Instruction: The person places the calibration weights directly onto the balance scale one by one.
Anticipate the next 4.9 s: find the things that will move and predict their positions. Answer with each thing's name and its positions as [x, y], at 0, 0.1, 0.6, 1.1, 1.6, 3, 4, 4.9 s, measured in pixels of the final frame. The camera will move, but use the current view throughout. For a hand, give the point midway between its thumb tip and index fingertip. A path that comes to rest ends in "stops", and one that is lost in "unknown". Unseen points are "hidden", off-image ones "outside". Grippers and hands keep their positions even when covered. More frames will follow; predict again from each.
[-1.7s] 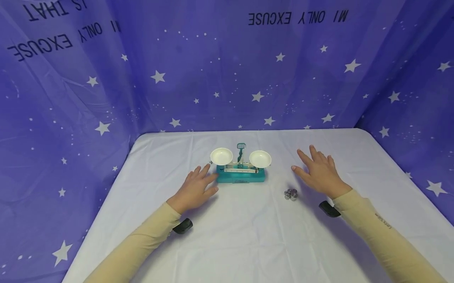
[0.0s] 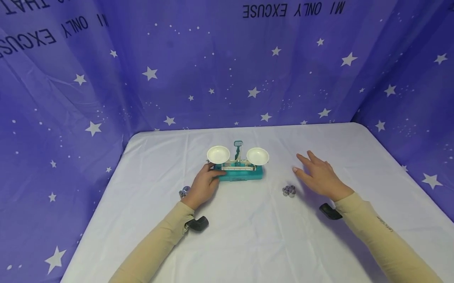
large steel calibration weight: [292, 193] [292, 193] [292, 193] [292, 193] [292, 193] [291, 193] [293, 179] [259, 152]
right hand: [296, 162] [297, 162] [301, 164] [297, 175] [295, 187] [292, 194] [295, 178] [259, 149]

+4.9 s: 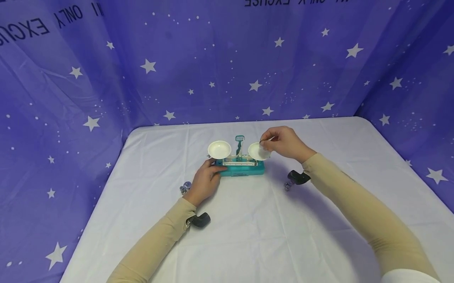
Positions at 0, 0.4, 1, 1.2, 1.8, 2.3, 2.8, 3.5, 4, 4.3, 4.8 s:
large steel calibration weight: [261, 147] [254, 148] stops
right hand: [261, 144] [253, 145] [252, 148] [251, 149] [253, 149] [257, 146] [282, 148] [306, 164] [302, 172] [300, 176] [296, 180]

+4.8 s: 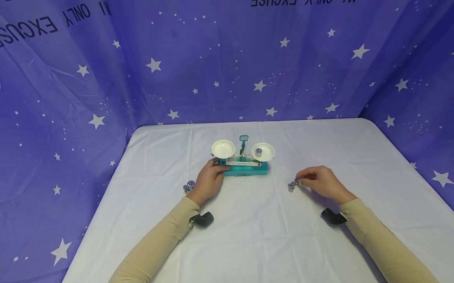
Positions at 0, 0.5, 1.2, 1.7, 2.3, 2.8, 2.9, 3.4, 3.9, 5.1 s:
medium steel calibration weight: [297, 182] [296, 182] [296, 182] [296, 182] [297, 181] [295, 172] [295, 169] [288, 158] [280, 152] [261, 148]
right hand: [300, 181] [298, 181] [297, 182] [298, 183] [299, 180] [296, 172] [295, 170] [288, 156] [280, 149] [260, 144]

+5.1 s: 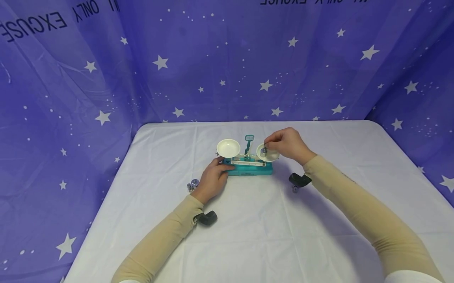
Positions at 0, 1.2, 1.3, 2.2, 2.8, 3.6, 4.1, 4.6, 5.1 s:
right hand: [266, 144] [264, 146] [264, 146] [296, 155] [303, 174] [298, 183] [298, 186] [298, 185] [298, 182]

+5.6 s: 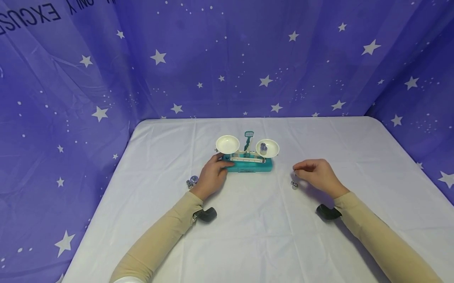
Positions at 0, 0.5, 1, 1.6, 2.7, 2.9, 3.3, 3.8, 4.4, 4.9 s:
small steel calibration weight: [294, 171] [292, 164] [285, 151] [272, 141] [266, 144] stops
right hand: [295, 171] [292, 163] [285, 150] [272, 139] [266, 141] [266, 142] [265, 142] [265, 143] [265, 143] [287, 144]

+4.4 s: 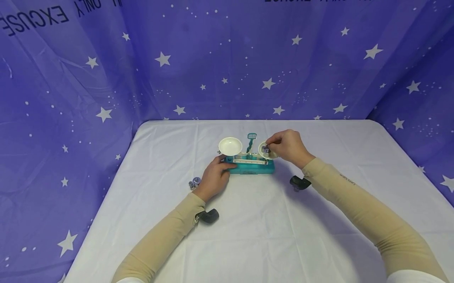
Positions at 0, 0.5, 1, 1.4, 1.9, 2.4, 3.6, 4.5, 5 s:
small steel calibration weight: [297, 189] [297, 189] [297, 189] [297, 189] [297, 189] [297, 188] [299, 188] [298, 173] [296, 159]
right hand: [268, 146] [289, 147] [307, 167] [304, 178] [299, 186] [298, 188] [300, 188] [298, 171] [295, 157]

